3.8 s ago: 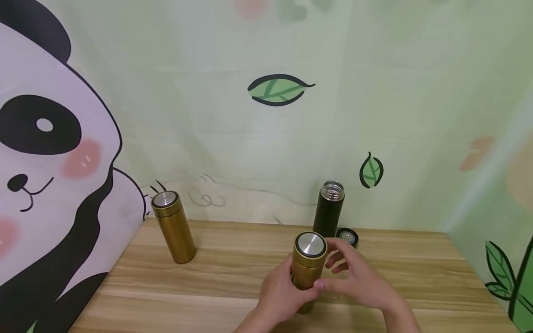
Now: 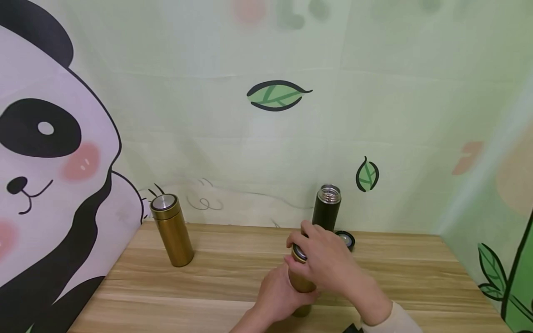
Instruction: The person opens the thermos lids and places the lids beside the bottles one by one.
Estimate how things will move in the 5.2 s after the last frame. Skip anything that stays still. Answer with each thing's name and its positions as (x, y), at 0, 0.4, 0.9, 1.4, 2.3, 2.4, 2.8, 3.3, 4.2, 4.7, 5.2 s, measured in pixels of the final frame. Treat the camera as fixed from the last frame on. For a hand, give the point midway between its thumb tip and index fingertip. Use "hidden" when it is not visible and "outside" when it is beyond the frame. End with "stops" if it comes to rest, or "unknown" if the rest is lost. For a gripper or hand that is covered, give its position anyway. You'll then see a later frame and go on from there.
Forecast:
right hand: (283, 247) (282, 248) (281, 248) (281, 248) (288, 239) (288, 238) (292, 244) (293, 247) (294, 250) (293, 250) (292, 254)

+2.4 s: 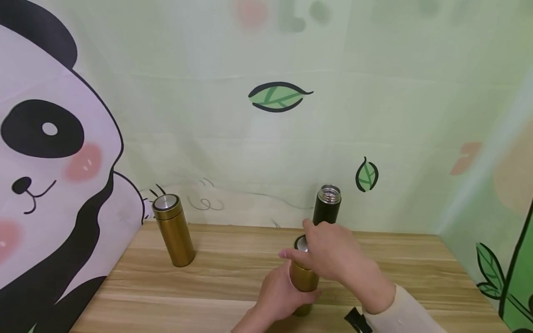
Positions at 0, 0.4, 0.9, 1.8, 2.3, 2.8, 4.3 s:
right hand: (290, 237) (293, 244) (294, 246) (295, 249) (294, 250) (293, 253) (298, 256)

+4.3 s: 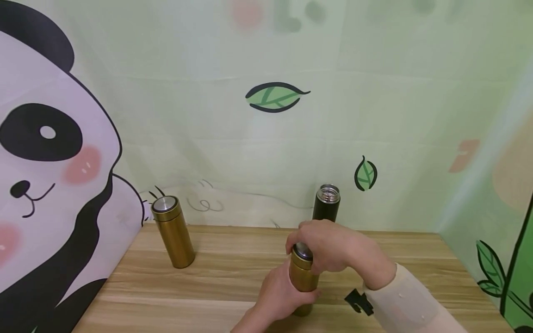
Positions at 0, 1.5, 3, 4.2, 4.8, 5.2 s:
right hand: (297, 256) (290, 243) (294, 249) stops

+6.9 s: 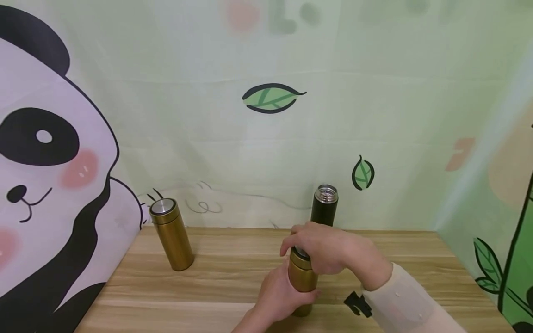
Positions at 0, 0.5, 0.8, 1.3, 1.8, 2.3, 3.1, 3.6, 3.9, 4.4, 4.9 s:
right hand: (295, 257) (284, 241) (287, 243) (290, 247) (290, 247) (290, 248) (293, 251) (292, 254) stops

